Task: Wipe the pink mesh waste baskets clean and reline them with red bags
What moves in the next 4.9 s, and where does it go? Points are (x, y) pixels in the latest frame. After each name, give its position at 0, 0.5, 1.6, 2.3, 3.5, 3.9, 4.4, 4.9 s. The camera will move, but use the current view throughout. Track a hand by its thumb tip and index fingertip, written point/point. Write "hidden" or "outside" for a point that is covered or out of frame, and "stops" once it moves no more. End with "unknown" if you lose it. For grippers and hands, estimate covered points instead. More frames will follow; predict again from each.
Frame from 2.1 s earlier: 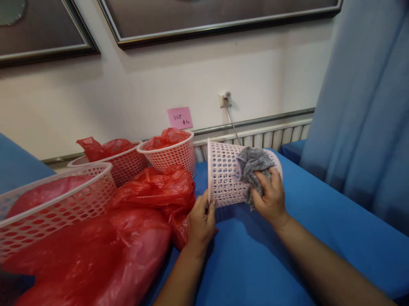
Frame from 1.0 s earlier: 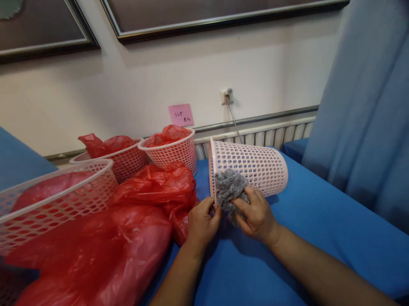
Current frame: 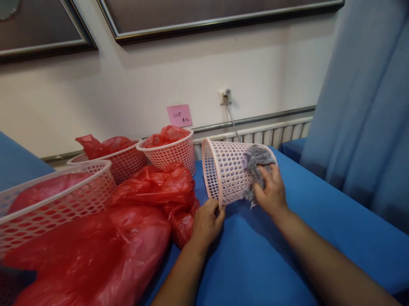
gray cleaning cloth: (257, 167) (230, 187) (274, 162) (250, 170) (270, 163) (226, 190) (243, 174) (273, 165)
left hand: (222, 208)/(223, 214) (214, 202)/(213, 186) (217, 203)/(216, 192) (223, 204)/(221, 193) (215, 200)/(217, 196) (217, 203)/(219, 197) (218, 204)/(221, 201) (217, 205)/(219, 204)
right hand: (257, 182)/(255, 168) (237, 207)/(229, 194) (267, 172)/(272, 160) (251, 187)/(249, 173) (265, 176)/(267, 164) (236, 207)/(228, 193) (245, 196)/(242, 180) (267, 173)/(268, 163)

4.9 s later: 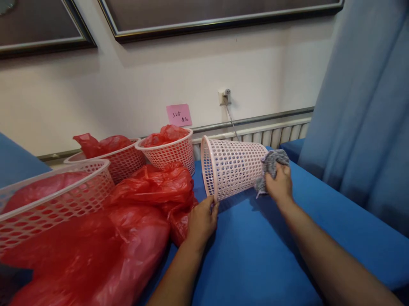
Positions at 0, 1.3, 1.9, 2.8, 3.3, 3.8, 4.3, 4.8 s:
pink mesh waste basket: (233, 167) (230, 169) (228, 169) (224, 164) (221, 168) (225, 171) (230, 167) (226, 171)
gray cleaning cloth: (272, 166) (243, 165) (265, 164) (219, 185) (256, 166) (264, 165) (225, 181) (265, 165)
left hand: (217, 205)/(218, 204) (215, 210)/(217, 210) (216, 212)/(220, 210) (211, 199)/(212, 194) (215, 200)/(216, 198) (214, 210)/(219, 206) (220, 204)/(220, 198) (218, 202)/(218, 201)
right hand: (266, 174)/(267, 163) (249, 183)/(244, 165) (265, 177)/(258, 162) (228, 202)/(217, 197) (260, 181)/(252, 164) (265, 177)/(259, 161) (234, 201)/(223, 189) (266, 178)/(262, 162)

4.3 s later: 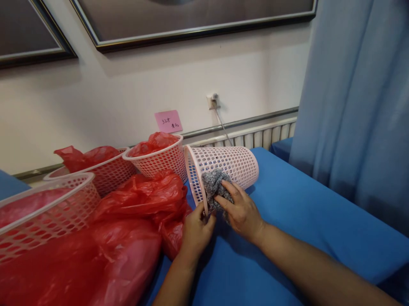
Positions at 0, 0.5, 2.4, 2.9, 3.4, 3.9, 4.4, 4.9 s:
gray cleaning cloth: (215, 188) (256, 167) (255, 167) (222, 186) (215, 200) (241, 173) (257, 170) (216, 200)
right hand: (226, 207)/(214, 197) (257, 180)/(253, 165) (254, 181)/(250, 164) (237, 202)/(225, 189) (228, 216)/(213, 202) (246, 191)/(240, 173) (256, 179)/(254, 165) (229, 222)/(213, 208)

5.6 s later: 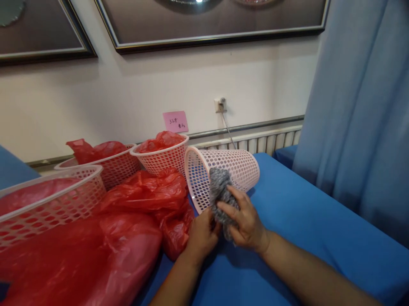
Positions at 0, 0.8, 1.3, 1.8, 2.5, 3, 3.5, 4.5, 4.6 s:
gray cleaning cloth: (222, 195) (229, 190) (228, 181) (264, 179) (236, 179) (224, 190) (265, 171) (225, 181) (222, 184)
left hand: (221, 218)/(221, 220) (218, 225)/(223, 221) (218, 225)/(223, 220) (213, 221)/(219, 219) (218, 214)/(218, 219) (221, 224)/(224, 223) (218, 222)/(222, 223) (225, 217)/(223, 204) (219, 214)/(220, 206)
right hand: (233, 216)/(220, 199) (238, 207)/(229, 191) (238, 205)/(230, 188) (263, 178)/(263, 169) (245, 197)/(239, 180) (232, 215)/(223, 196) (260, 181)/(261, 168) (234, 215)/(222, 199) (233, 217)/(219, 202)

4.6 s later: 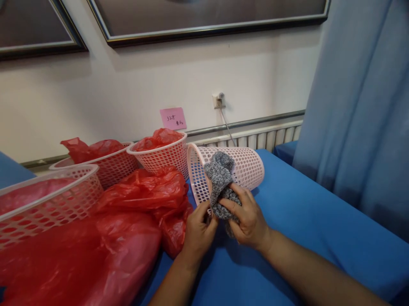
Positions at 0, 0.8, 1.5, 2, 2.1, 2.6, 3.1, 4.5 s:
pink mesh waste basket: (224, 173) (221, 176) (218, 174) (219, 176) (219, 177) (216, 177) stops
gray cleaning cloth: (221, 182) (227, 176) (260, 192) (249, 183) (251, 180) (238, 179) (238, 182) (231, 169)
left hand: (219, 212)/(220, 204) (222, 218)/(221, 224) (213, 215)/(215, 220) (220, 218)/(219, 225) (222, 220)/(221, 227) (219, 217)/(218, 224) (221, 220)/(221, 225) (222, 221)/(222, 226)
right hand: (233, 215)/(219, 200) (239, 204)/(229, 187) (278, 191)/(270, 194) (256, 183)/(262, 173) (255, 180)/(262, 175) (242, 190)/(247, 168) (251, 177)/(247, 175) (229, 189)/(226, 171)

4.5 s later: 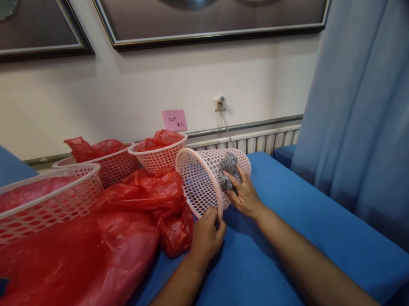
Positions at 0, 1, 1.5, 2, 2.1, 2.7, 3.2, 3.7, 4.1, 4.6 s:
pink mesh waste basket: (213, 178) (216, 179) (231, 177) (229, 178) (230, 177) (226, 179) (226, 177) (222, 180) (227, 179) (228, 179)
gray cleaning cloth: (229, 172) (251, 173) (227, 184) (236, 175) (227, 185) (266, 172) (225, 187) (250, 176) (259, 173) (232, 180)
left hand: (219, 222)/(218, 227) (219, 227)/(220, 228) (215, 229)/(221, 225) (212, 226)/(221, 220) (214, 224)/(220, 217) (221, 215)/(219, 225) (215, 224)/(218, 225) (215, 226)/(222, 221) (215, 224)/(222, 220) (218, 224)/(221, 213)
right hand: (226, 191)/(224, 174) (252, 180)/(249, 167) (236, 203)/(223, 193) (243, 192)/(236, 178) (234, 204)/(222, 192) (264, 174)/(264, 163) (233, 207)/(222, 197) (252, 183)/(250, 171) (263, 176)/(261, 167) (240, 199)/(230, 187)

